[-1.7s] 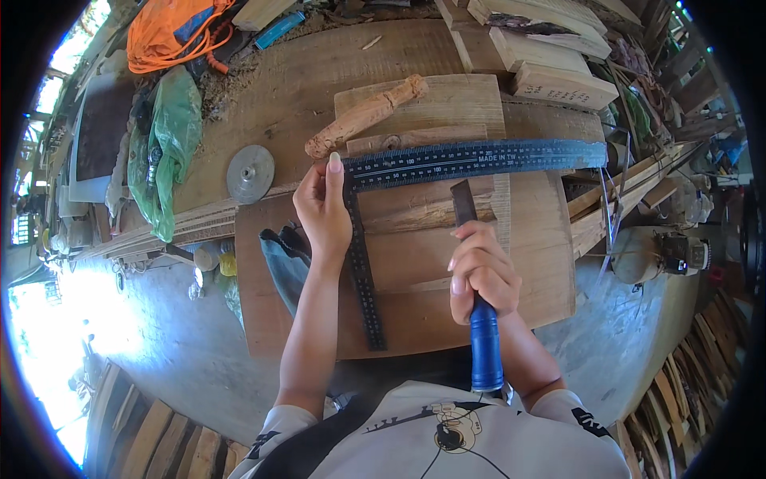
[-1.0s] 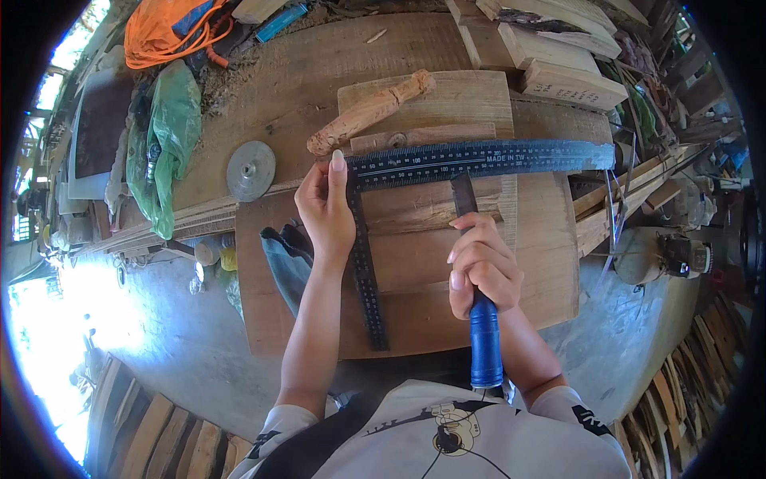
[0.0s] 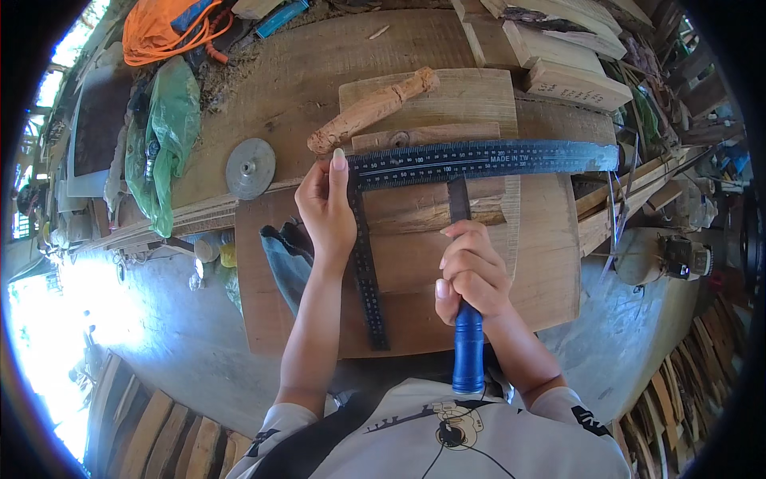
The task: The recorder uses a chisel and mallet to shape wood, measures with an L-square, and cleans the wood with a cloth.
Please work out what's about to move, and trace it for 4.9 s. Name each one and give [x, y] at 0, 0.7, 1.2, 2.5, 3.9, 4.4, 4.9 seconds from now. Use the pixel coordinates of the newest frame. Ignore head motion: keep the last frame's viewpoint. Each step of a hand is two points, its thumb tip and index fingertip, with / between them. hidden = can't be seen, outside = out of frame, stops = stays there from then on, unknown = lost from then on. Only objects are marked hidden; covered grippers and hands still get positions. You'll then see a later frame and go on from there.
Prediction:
blue-handled chisel: [467, 285] [468, 304] [495, 277] [526, 293] [621, 417] [517, 333] [486, 319]
black metal L-square: [423, 163] [424, 162] [424, 162] [430, 160] [434, 201] stops
black wired earphones: hidden hidden hidden hidden hidden [466, 329] [426, 326]
right hand: [439, 273]/[460, 291] [443, 293]/[463, 309] [468, 256]/[489, 277] [502, 269]/[513, 265] unknown

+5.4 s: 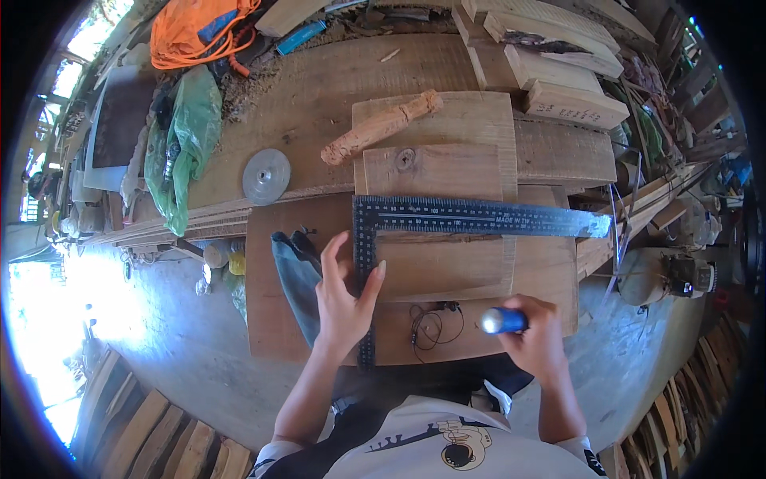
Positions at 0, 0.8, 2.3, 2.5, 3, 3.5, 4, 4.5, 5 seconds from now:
blue-handled chisel: [517, 321] [610, 277] [539, 266] [540, 244] [550, 223] [637, 202] [499, 128] [492, 124] [498, 148]
black metal L-square: [437, 216] [428, 185] [423, 219] [427, 212] [434, 195] [442, 199] hidden hidden hidden
left hand: [377, 265]/[347, 235] [364, 237]/[337, 206] [354, 244]/[334, 195] [361, 241]/[337, 196] [422, 247]/[389, 192] [446, 245]/[427, 188] unknown
right hand: [494, 324]/[504, 316] [612, 269]/[602, 277] [523, 275]/[535, 269] [526, 249]/[540, 245] [527, 222]/[549, 229] [603, 174]/[604, 198] [515, 92]/[516, 134] [511, 85]/[510, 124] [530, 121]/[518, 153]

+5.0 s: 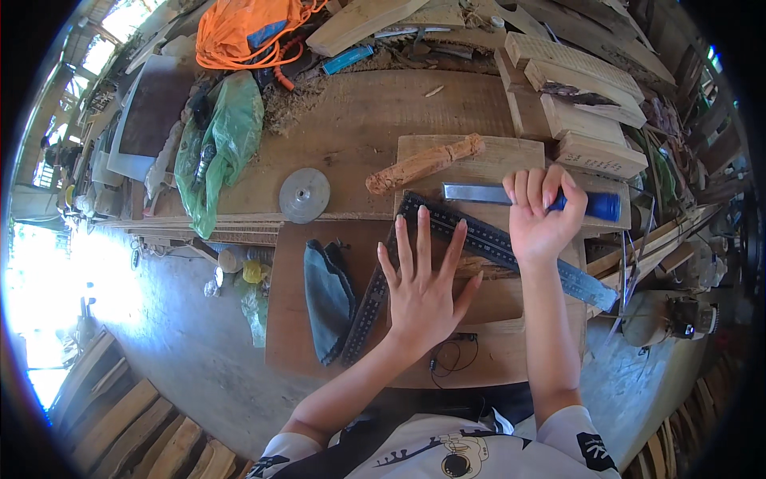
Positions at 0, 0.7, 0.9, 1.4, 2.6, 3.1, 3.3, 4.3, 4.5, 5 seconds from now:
blue-handled chisel: [533, 198] [526, 230] [524, 228] [519, 223] [491, 267] [451, 289] [438, 289] [427, 286] [428, 283] [511, 247]
black metal L-square: hidden [474, 234] [475, 233] hidden [459, 221] [471, 235] [470, 240] [473, 235] [475, 236] [478, 239]
right hand: [564, 175]/[550, 203] [556, 230]/[540, 240] [557, 231]/[541, 241] [555, 222]/[535, 233] [469, 285]/[481, 281] [424, 316]/[443, 313] [413, 310]/[434, 313] [421, 328]/[404, 259] [400, 319]/[403, 293] [518, 260]/[516, 245]

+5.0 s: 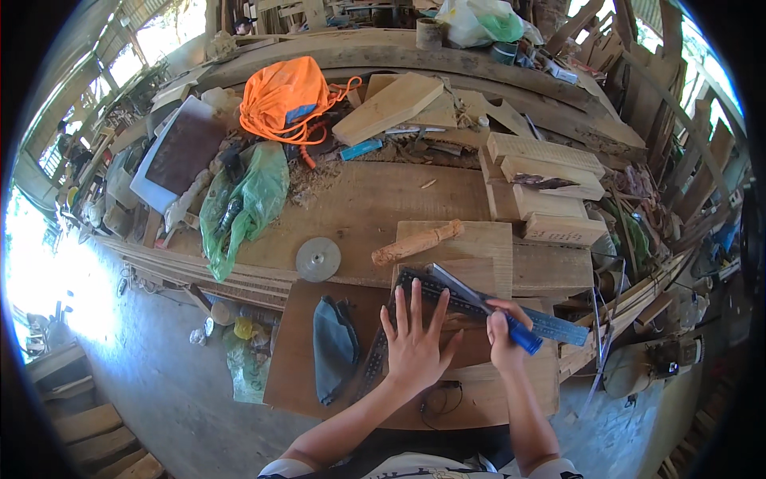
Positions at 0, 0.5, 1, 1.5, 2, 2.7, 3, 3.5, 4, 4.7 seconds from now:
blue-handled chisel: [485, 305] [539, 271] [554, 283] [556, 270] [563, 246] [559, 228] [564, 227] [578, 229] [605, 235] [607, 280]
black metal L-square: [458, 302] [459, 302] [451, 303] [449, 304] [451, 305] [451, 305] [451, 304] [453, 304] [454, 303] [432, 345]
left hand: [459, 336]/[445, 292] [451, 338]/[442, 297] [411, 326]/[404, 290] [410, 322]/[397, 290] [410, 322]/[397, 289] [408, 324]/[396, 294] [409, 322]/[397, 292] [408, 321]/[397, 290] [407, 317]/[397, 289] [387, 369]/[379, 366]
right hand: [491, 314]/[489, 305] [573, 275]/[548, 271] [589, 292]/[569, 289] [594, 276]/[571, 275] [592, 239]/[590, 240] [578, 210]/[580, 214] [590, 207]/[590, 211] [601, 214]/[604, 216] [631, 229]/[634, 225] [652, 292]/[646, 283]

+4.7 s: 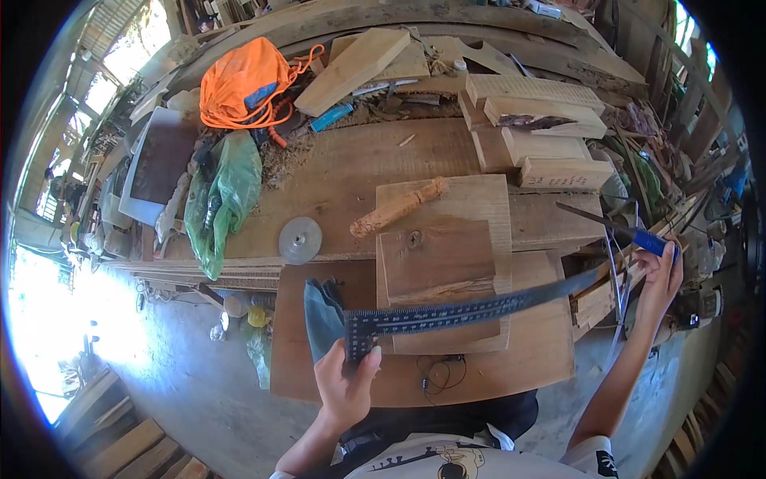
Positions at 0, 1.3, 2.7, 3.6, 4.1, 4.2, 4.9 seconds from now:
blue-handled chisel: [620, 230] [474, 260] [492, 289] [480, 296] [569, 268] [576, 255] [562, 240]
black metal L-square: [425, 319] [423, 362] stops
dark teal cloth: [323, 317] [322, 312] [461, 284] [412, 293] [447, 293] [453, 299] [448, 323]
left hand: [375, 351]/[368, 348] [334, 326]/[304, 301] [457, 291]/[459, 270] [407, 289]/[407, 277] [436, 301]/[442, 281] [448, 306]/[455, 287] [438, 325]/[446, 310]
right hand: [670, 245]/[663, 233] [537, 250]/[527, 256] [509, 277]/[508, 283] [512, 284]/[512, 286] [616, 281]/[605, 283] [620, 275]/[608, 277] [601, 260]/[603, 262]

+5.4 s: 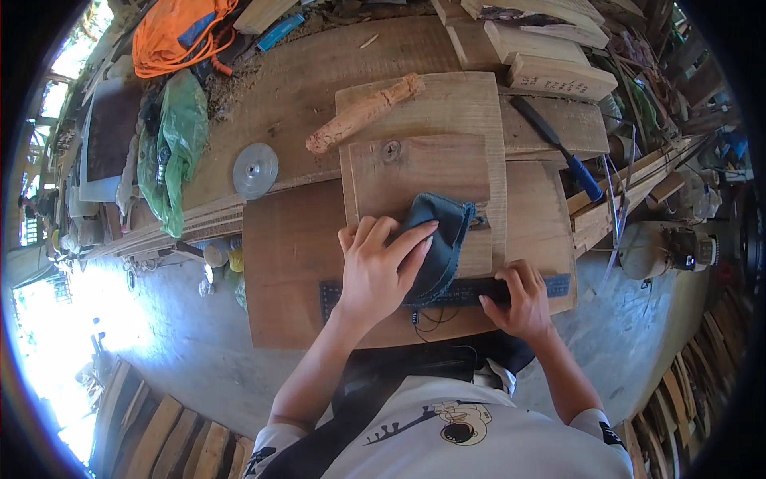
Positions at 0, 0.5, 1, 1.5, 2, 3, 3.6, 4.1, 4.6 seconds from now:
dark teal cloth: [434, 245] [437, 248] [476, 264] [437, 273] [509, 238] [514, 238] [509, 241] [513, 244] [531, 243]
left hand: [424, 245]/[432, 227] [425, 245]/[435, 228] [453, 285]/[454, 241] [386, 273]/[384, 221] [373, 218]/[367, 176] stops
right hand: [487, 293]/[502, 280] [487, 288]/[502, 282] [475, 297]/[498, 255] [412, 260]/[430, 239] [494, 213]/[508, 203] [504, 224]/[510, 206] [501, 222]/[506, 208] [506, 221]/[513, 207] [521, 212]/[529, 201]

